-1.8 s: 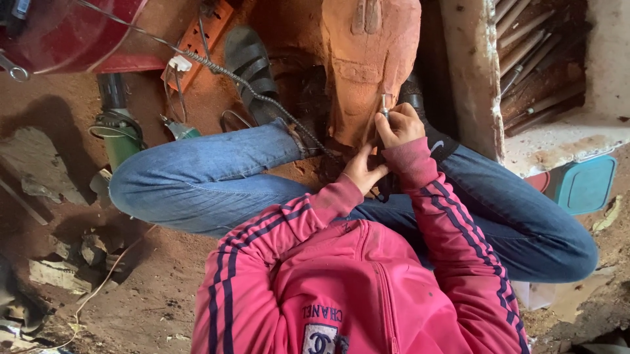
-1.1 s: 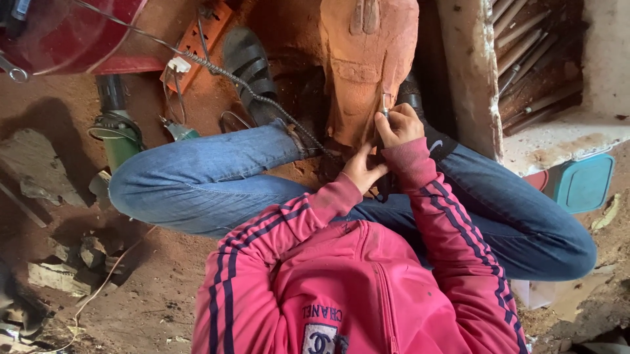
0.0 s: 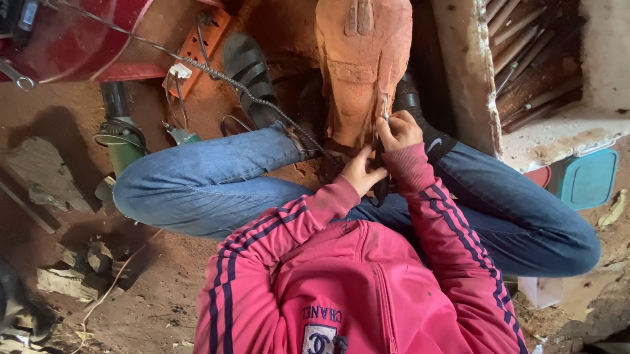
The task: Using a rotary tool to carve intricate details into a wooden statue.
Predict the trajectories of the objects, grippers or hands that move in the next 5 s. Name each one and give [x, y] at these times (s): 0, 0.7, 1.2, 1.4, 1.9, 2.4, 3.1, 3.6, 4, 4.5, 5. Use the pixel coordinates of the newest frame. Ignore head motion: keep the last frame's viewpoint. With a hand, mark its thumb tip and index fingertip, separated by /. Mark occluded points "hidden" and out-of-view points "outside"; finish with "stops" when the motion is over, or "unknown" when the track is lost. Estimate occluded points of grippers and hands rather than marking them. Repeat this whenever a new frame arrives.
left hand: [388, 171]/[379, 146] [375, 177]/[362, 155] [378, 172]/[362, 153] stops

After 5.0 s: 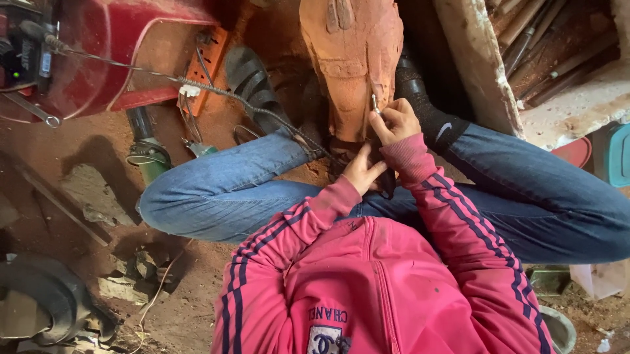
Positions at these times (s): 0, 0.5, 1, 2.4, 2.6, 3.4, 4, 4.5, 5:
black rotary carving handpiece: [381, 151] [383, 154] [395, 164] [391, 160] stops
left hand: [387, 163]/[372, 145] [389, 166]/[374, 148] [403, 181]/[389, 159] [397, 169]/[388, 158] [399, 170]/[390, 160] [392, 171]/[378, 159] stops
right hand: [372, 114]/[382, 127] [373, 117]/[382, 130] [397, 124]/[398, 144] [377, 123]/[388, 136] [376, 125]/[388, 137] [375, 121]/[385, 138] [376, 125]/[386, 140] stops

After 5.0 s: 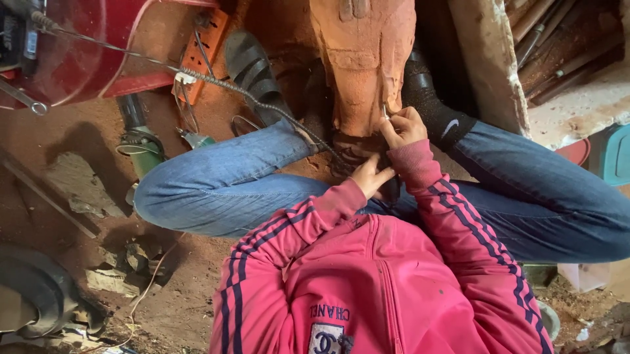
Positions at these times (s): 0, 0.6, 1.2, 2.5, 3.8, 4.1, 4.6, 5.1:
black rotary carving handpiece: [388, 158] [387, 158] [389, 160] [414, 157] [417, 153] stops
left hand: [395, 168]/[383, 157] [395, 167]/[385, 158] [399, 169]/[382, 158] [431, 175]/[424, 160] [430, 167]/[419, 148] stops
right hand: [382, 121]/[387, 134] [381, 119]/[386, 133] [381, 121]/[388, 135] [394, 128]/[402, 135] [393, 126]/[401, 131] stops

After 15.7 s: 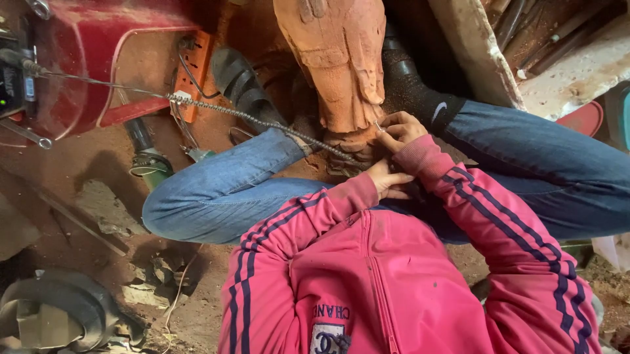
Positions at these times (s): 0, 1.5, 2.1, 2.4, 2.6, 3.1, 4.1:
black rotary carving handpiece: [404, 162] [402, 163] [391, 155] [384, 158] [378, 152] [360, 156] [362, 161]
left hand: [415, 179]/[403, 155] [413, 179]/[402, 158] [404, 171]/[394, 155] [395, 175]/[382, 158] [380, 168]/[373, 156] [365, 169]/[358, 161] [383, 176]/[394, 163]
right hand: [376, 135]/[385, 144] [375, 135]/[385, 145] [392, 117]/[386, 131] [385, 123]/[382, 137] [389, 121]/[385, 137] [369, 135]/[371, 148] [366, 136]/[357, 143]

